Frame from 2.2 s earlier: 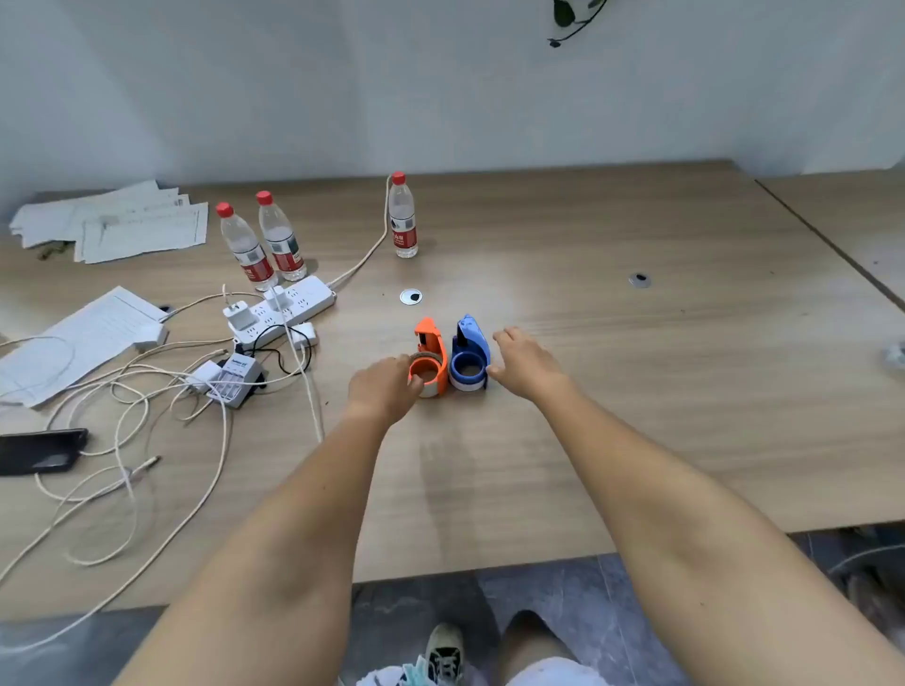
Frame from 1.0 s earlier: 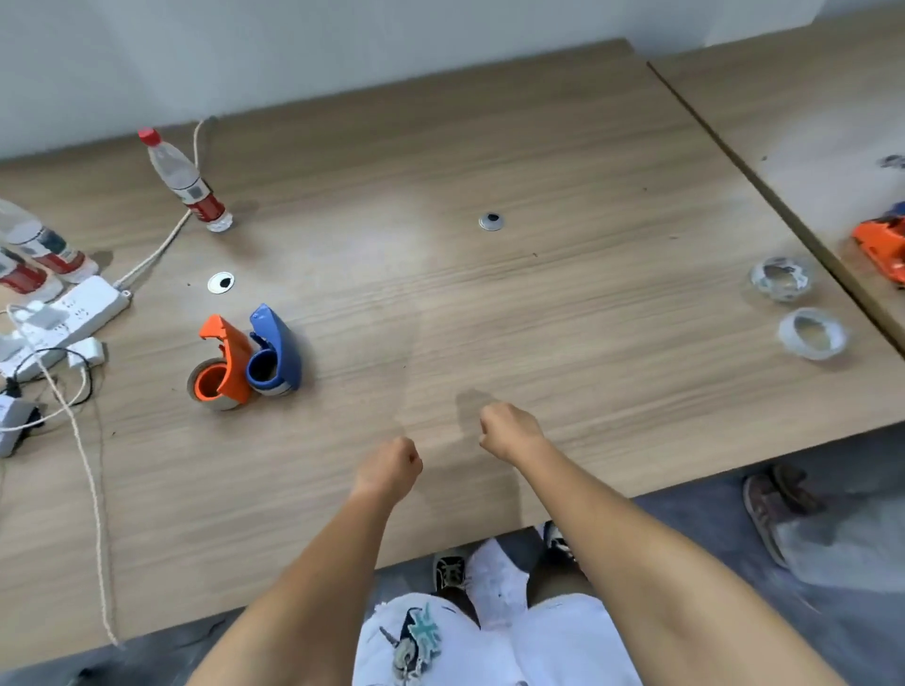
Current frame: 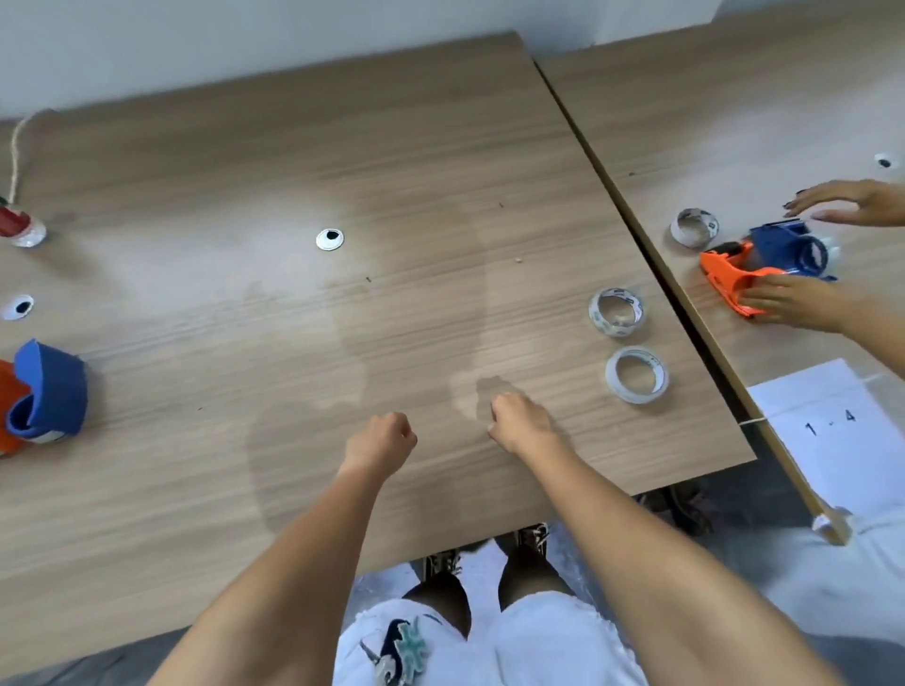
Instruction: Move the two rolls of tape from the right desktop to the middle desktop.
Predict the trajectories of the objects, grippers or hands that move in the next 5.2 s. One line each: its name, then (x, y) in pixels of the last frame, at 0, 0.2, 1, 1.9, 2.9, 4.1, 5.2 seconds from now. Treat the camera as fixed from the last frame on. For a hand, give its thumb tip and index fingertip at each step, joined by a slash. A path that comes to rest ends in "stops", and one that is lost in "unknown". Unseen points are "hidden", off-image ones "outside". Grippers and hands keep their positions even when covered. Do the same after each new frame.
clear tape roll: (636, 375) (636, 375) (635, 383) (524, 353) (292, 401) (41, 480) outside
clear tape roll with printed core: (617, 311) (617, 311) (613, 310) (609, 304) (402, 380) (166, 442) (23, 516)
left hand: (404, 432)/(405, 440) (459, 413)/(456, 419) (617, 406)/(616, 404) (502, 384)/(518, 379) (275, 446)/(278, 438) (17, 525)/(2, 521) outside
right hand: (493, 421)/(498, 411) (547, 394)/(548, 385) (620, 330)/(609, 317) (606, 325)/(602, 320) (403, 401)/(394, 385) (163, 468)/(162, 455) (8, 558)/(11, 543)

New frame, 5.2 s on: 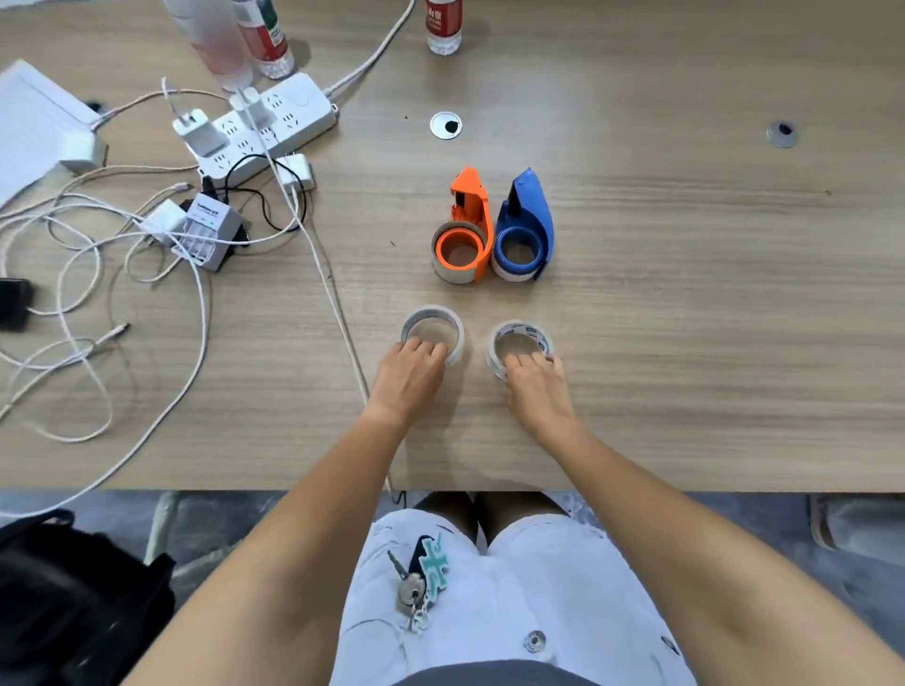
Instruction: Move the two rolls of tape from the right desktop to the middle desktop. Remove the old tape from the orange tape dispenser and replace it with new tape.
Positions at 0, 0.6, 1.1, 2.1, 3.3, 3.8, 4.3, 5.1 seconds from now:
orange tape dispenser: (465, 228) (465, 228) (465, 228) (469, 209) (518, 201) (507, 233) (532, 234) (522, 225)
used-up white tape roll: (458, 252) (458, 252) (458, 252) (459, 220) (532, 149) (534, 145) (596, 143) (755, 142)
left hand: (420, 383)/(425, 376) (430, 386)/(437, 378) (447, 286)/(443, 251) (460, 263)/(441, 198) (513, 155)/(539, 180) (505, 155)/(530, 184) (538, 150)/(560, 183) (509, 143)/(545, 177)
right hand: (515, 385)/(510, 372) (517, 397)/(509, 385) (490, 306)/(511, 266) (474, 251)/(470, 238) (507, 263)/(527, 235) (512, 275)/(528, 253) (552, 155)/(541, 165) (677, 164)/(713, 149)

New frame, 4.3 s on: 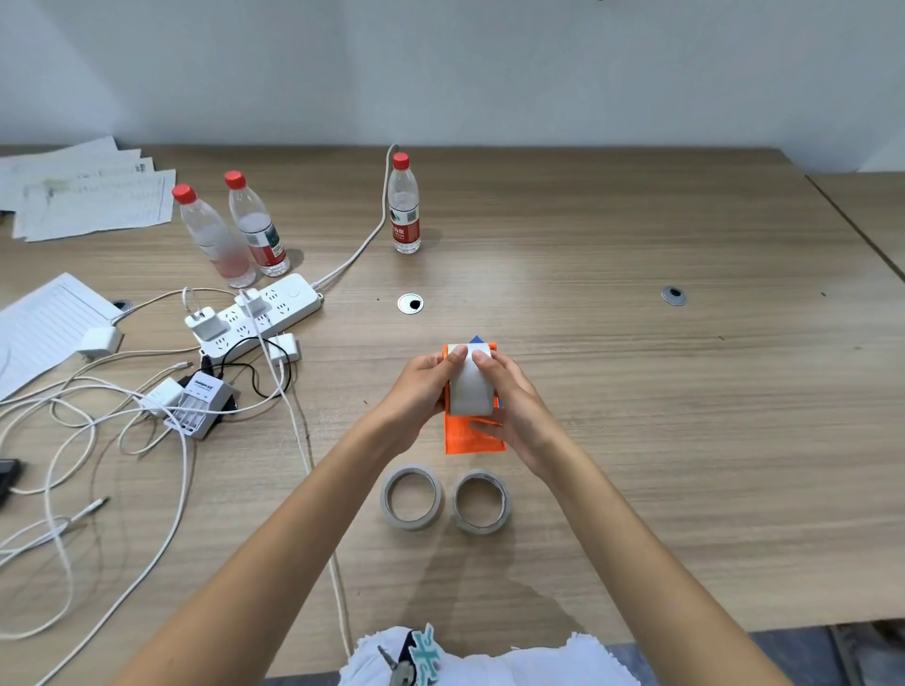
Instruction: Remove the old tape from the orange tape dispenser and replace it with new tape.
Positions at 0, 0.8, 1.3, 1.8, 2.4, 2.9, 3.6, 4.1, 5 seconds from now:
orange tape dispenser: (471, 403) (466, 394) (470, 391) (462, 385) (455, 386) (453, 400) (472, 386) (497, 387) (490, 404)
clear tape roll with printed core: (481, 502) (481, 502) (481, 502) (481, 502) (474, 500) (474, 500) (535, 352) (481, 373) (476, 377)
used-up white tape roll: (471, 380) (598, 348) (599, 409) (598, 416) stops
left hand: (466, 346)/(486, 366) (447, 338)/(477, 358) (445, 354)/(473, 365) (437, 348)/(465, 360) (429, 346)/(457, 359) (429, 357)/(459, 371) (447, 340)/(482, 359) (464, 336)/(505, 361) (498, 408)/(507, 369)
right hand: (474, 352)/(473, 351) (579, 339)/(607, 324) (572, 437)/(605, 412) (560, 413)/(603, 384) (456, 534)/(478, 461) (465, 536)/(474, 464) (522, 363)/(545, 320) (473, 389)/(474, 345) (476, 377)/(471, 347)

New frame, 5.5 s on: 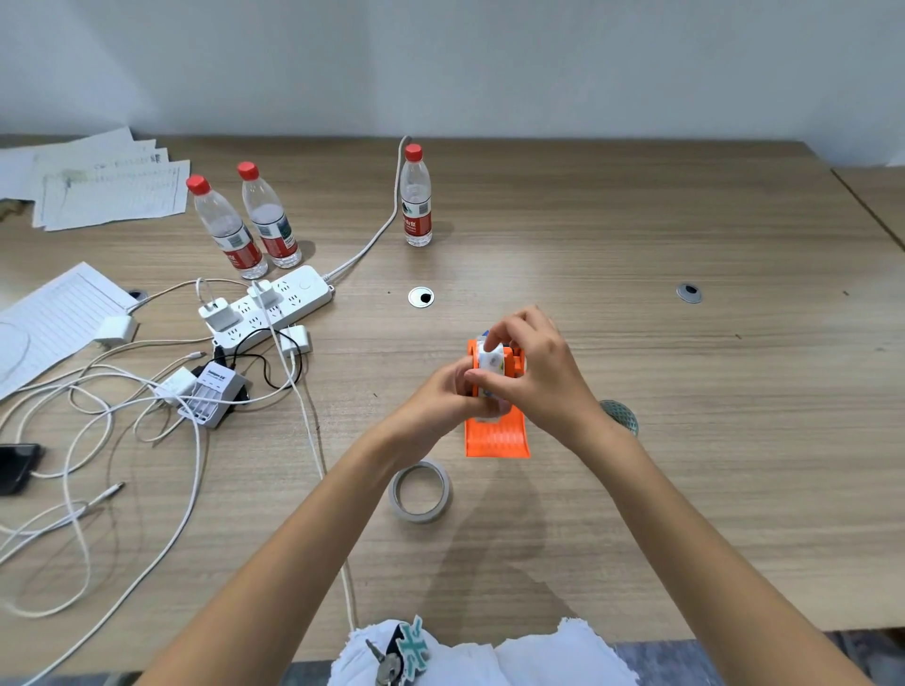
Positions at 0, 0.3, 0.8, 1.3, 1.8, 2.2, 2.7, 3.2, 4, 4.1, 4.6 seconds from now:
orange tape dispenser: (496, 403) (489, 405) (486, 402) (487, 406) (492, 409) (498, 405) (494, 416) (503, 417) (511, 418) stops
clear tape roll with printed core: (491, 378) (486, 381) (486, 380) (484, 381) (483, 388) (481, 398) (474, 410) (480, 417) (488, 427) (488, 428) (475, 442)
left hand: (501, 410)/(510, 384) (509, 414)/(512, 386) (505, 412)/(510, 388) (506, 417)/(515, 383) (502, 369)/(518, 374) (497, 398)/(512, 399) (492, 415)/(507, 416) (494, 424)/(511, 429) (505, 449)/(515, 450) (505, 451)/(513, 454) (504, 453)/(509, 454)
right hand: (469, 376)/(490, 351) (477, 362)/(489, 360) (486, 349)/(495, 356) (498, 328)/(501, 334) (503, 321)/(506, 327) (527, 301)/(530, 304) (526, 328)/(520, 326) (506, 321)/(507, 327) (502, 337)/(504, 341) stops

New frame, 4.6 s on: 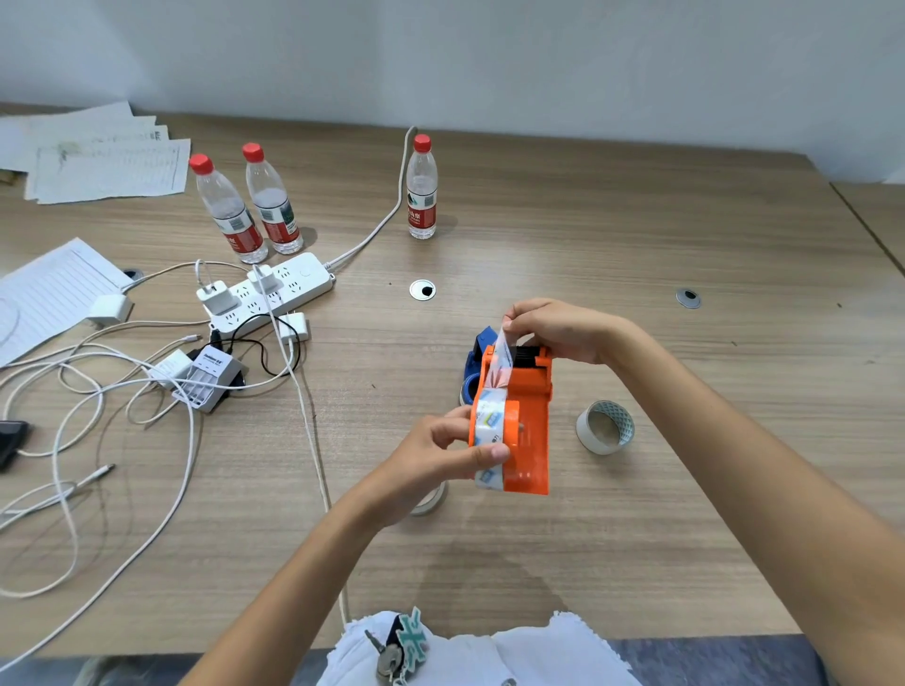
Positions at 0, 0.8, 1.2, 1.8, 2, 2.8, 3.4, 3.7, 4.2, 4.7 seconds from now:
left hand: (510, 447)/(513, 448) (504, 454)/(507, 448) (492, 441)/(507, 437) (505, 455)/(514, 441) (508, 459)/(519, 447) (509, 461)/(519, 446) (507, 463)/(516, 449) (507, 460)/(516, 446) (508, 471)/(515, 454) (501, 484)/(511, 469)
right hand: (509, 335)/(506, 334) (511, 329)/(508, 336) (519, 323)/(524, 326) (521, 337)/(529, 336) (517, 336)/(523, 336) (541, 311)/(528, 329) (512, 362)/(517, 342) (506, 358)/(509, 342) (503, 347)/(513, 326) (506, 349)/(516, 341)

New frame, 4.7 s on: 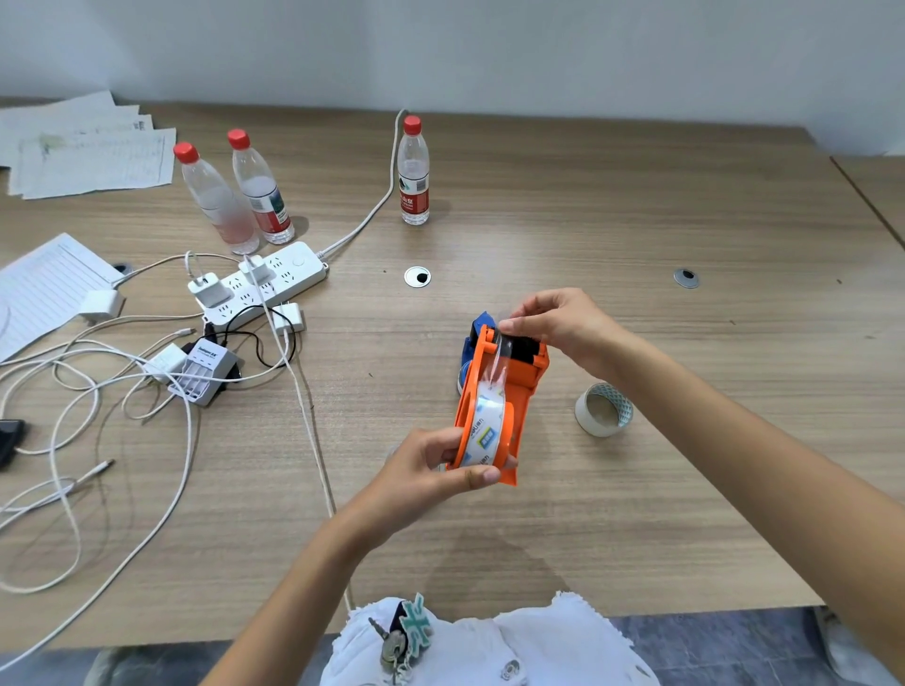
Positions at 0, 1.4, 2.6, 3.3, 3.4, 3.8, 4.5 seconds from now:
orange tape dispenser: (499, 405) (490, 409) (481, 411) (478, 404) (477, 403) (478, 401) (487, 404)
clear tape roll with printed core: (484, 430) (468, 432) (458, 430) stops
left hand: (499, 469)/(508, 453) (480, 426)/(473, 463) (469, 419)/(470, 462) (471, 412)/(468, 457) (468, 415)/(468, 460) (470, 412)/(463, 461) (470, 423)/(468, 469)
right hand: (501, 334)/(511, 325) (504, 343)/(498, 340) (489, 336)/(483, 338) (492, 326)/(486, 327) (493, 325)/(485, 328) (491, 326)/(488, 323) (498, 328)/(493, 326)

